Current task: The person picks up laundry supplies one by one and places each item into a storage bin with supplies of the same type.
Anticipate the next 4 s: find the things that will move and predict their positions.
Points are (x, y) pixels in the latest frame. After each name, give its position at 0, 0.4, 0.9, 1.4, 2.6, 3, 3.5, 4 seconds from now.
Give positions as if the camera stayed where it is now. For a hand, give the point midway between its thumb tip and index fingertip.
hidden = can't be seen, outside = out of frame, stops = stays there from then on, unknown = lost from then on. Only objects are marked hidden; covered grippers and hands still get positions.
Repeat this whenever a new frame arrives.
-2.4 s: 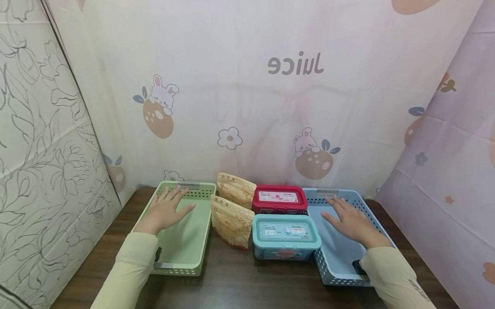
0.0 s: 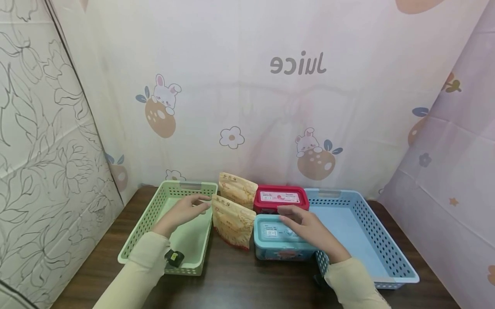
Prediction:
yellow stand-up pouch: (234, 221) (234, 221) (234, 221) (233, 221) (232, 221) (233, 220) (233, 217) (234, 209)
left hand: (217, 202) (218, 202) (221, 204) (220, 205) (219, 205) (220, 202) (220, 198) (220, 191)
right hand: (286, 215) (274, 217) (260, 221) (258, 226) (258, 226) (258, 223) (259, 218) (261, 209)

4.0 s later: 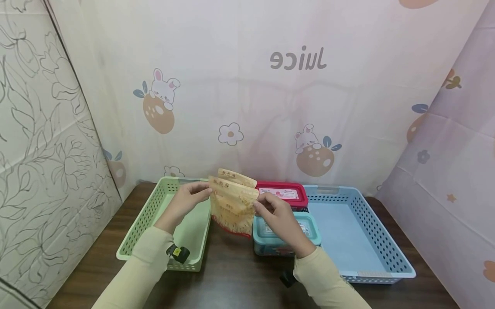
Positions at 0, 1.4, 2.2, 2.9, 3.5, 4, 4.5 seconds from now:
yellow stand-up pouch: (233, 207) (232, 198) (230, 197) (216, 191) (199, 185) (188, 185) (185, 185)
left hand: (219, 189) (215, 182) (212, 183) (197, 177) (180, 171) (168, 171) (167, 172)
right hand: (260, 207) (264, 188) (264, 186) (250, 180) (231, 175) (218, 175) (214, 176)

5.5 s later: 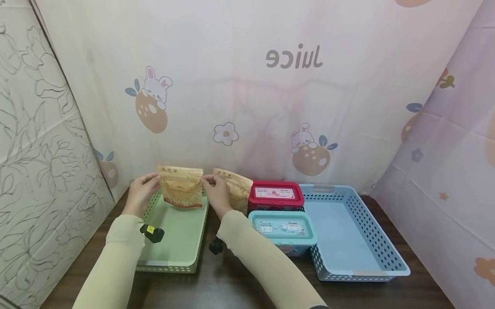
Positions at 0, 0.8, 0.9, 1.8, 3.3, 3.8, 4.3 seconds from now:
left hand: (163, 175) (163, 178) (163, 177) (161, 177) (163, 175) (175, 176) (189, 178)
right hand: (207, 180) (206, 184) (206, 184) (207, 183) (212, 182) (226, 182) (242, 184)

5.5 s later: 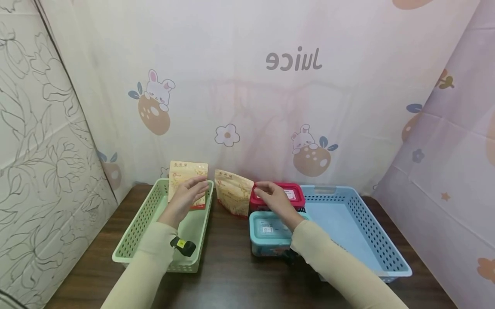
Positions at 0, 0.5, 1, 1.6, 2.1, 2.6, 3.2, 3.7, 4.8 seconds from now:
left hand: (213, 181) (218, 180) (220, 178) (222, 177) (224, 176) (224, 177) (225, 179) (225, 180) (224, 174)
right hand: (263, 188) (265, 187) (261, 187) (258, 189) (257, 194) (256, 195) (256, 196) (256, 196) (256, 192)

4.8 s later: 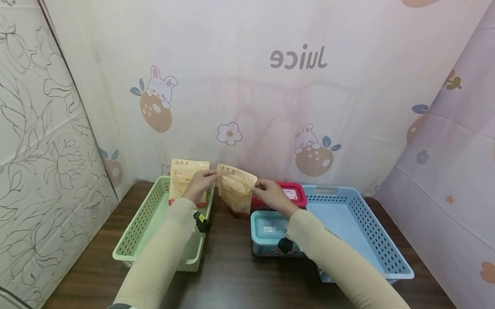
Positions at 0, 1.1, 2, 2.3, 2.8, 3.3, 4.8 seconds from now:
yellow stand-up pouch: (236, 189) (237, 180) (237, 176) (237, 177) (236, 178) (237, 179) (213, 182)
left hand: (225, 173) (226, 161) (225, 159) (223, 160) (223, 163) (223, 166) (195, 167)
right hand: (258, 191) (261, 178) (263, 171) (264, 171) (267, 170) (269, 168) (243, 172)

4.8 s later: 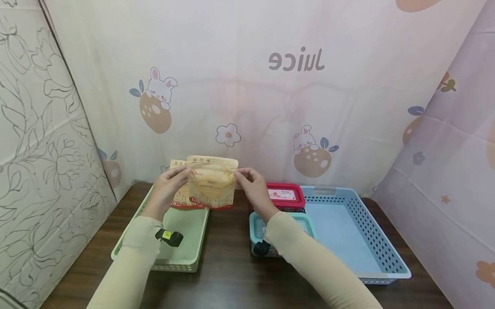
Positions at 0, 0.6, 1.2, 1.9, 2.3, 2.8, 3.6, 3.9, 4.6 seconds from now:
yellow stand-up pouch: (212, 182) (192, 186) (184, 189) (179, 195) (177, 200) stops
left hand: (195, 168) (174, 172) (166, 175) (160, 182) (159, 188) (157, 191) (157, 188) (156, 187) unknown
right hand: (242, 173) (222, 176) (214, 178) (207, 186) (204, 193) (201, 197) (204, 194) (205, 193) (211, 186)

